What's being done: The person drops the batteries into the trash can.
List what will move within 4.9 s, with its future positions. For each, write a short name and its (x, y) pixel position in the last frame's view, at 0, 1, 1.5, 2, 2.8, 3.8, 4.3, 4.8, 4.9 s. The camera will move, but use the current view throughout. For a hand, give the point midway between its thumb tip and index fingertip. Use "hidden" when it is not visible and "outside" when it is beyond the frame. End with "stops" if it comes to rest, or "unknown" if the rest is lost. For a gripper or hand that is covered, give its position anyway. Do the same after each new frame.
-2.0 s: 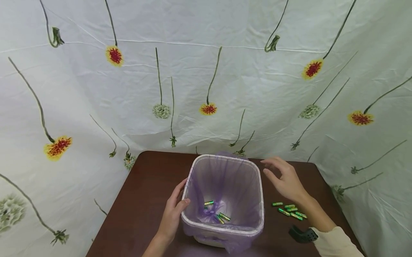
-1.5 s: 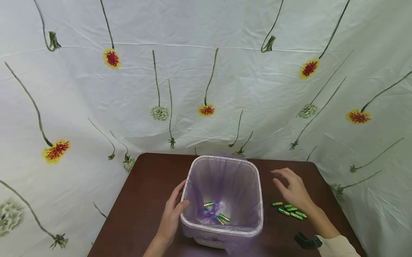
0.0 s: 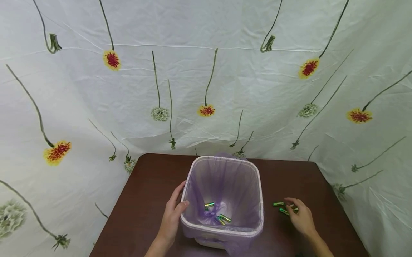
green and gold battery: (284, 211) (284, 213) (286, 212) (288, 209) (287, 199) (282, 182) (271, 169) (259, 162) (257, 161)
right hand: (276, 202) (277, 214) (280, 212) (282, 209) (280, 199) (276, 181) (266, 168) (254, 161) (252, 160)

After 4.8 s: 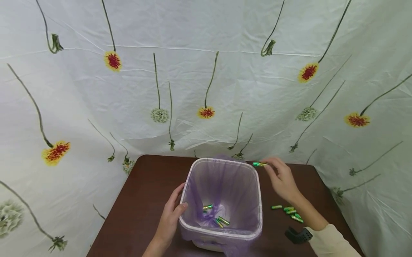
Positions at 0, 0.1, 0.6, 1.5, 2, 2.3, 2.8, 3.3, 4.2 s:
green and gold battery: (259, 164) (256, 163) (240, 162) (215, 209) stops
right hand: (254, 163) (251, 163) (234, 161) (227, 163) (236, 165) (243, 166) (255, 169) (268, 173) (285, 195)

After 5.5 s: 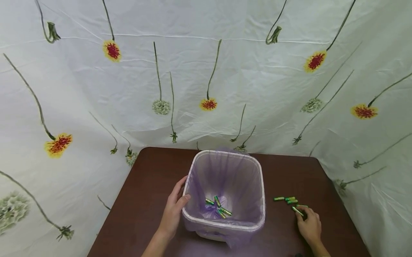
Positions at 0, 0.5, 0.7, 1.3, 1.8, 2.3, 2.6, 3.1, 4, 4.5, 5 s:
green and gold battery: (297, 211) (302, 210) (302, 208) (301, 197) (303, 187) (297, 177) (293, 170) (278, 160) (237, 157) (223, 159) (222, 201)
right hand: (288, 210) (293, 209) (295, 207) (292, 196) (293, 185) (288, 175) (283, 170) (268, 161) (228, 158) (215, 155) (224, 157)

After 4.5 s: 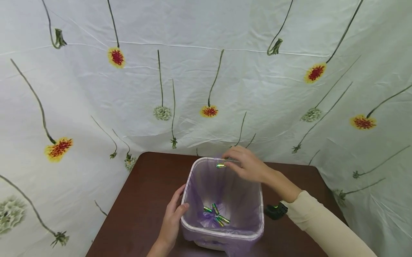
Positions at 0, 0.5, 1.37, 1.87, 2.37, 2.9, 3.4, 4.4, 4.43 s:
green and gold battery: (223, 166) (222, 209) stops
right hand: (215, 162) (224, 163) (252, 168) (266, 171) (275, 181) (287, 192) (292, 214) stops

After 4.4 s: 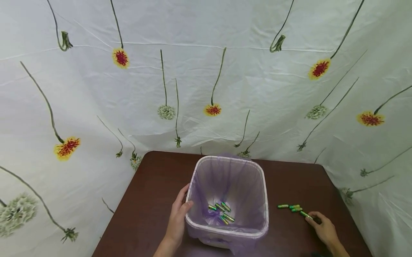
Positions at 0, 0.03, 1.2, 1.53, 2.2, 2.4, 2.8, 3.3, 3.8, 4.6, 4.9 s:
green and gold battery: (306, 216) (307, 215) (311, 206) (306, 196) (294, 178) (291, 174) (278, 166) (262, 159) (239, 157) (233, 213) (233, 213)
right hand: (296, 214) (296, 214) (302, 205) (295, 195) (285, 178) (282, 175) (270, 166) (253, 160) (231, 158) (226, 154) (233, 156)

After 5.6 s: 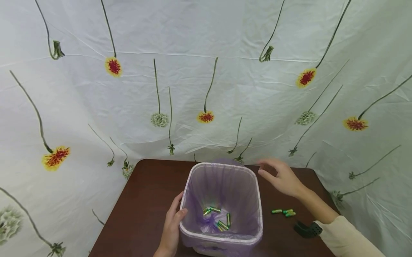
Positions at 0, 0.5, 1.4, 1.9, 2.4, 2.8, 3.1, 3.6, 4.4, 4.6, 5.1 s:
green and gold battery: (290, 214) (290, 214) (290, 214) (290, 214) (289, 214) (292, 218) (291, 219) (292, 217) (296, 201) (296, 197) (291, 183)
right hand: (248, 167) (262, 171) (279, 193) (285, 215) (284, 216) (282, 218) (280, 219) (281, 216) (284, 200) (284, 195) (280, 183)

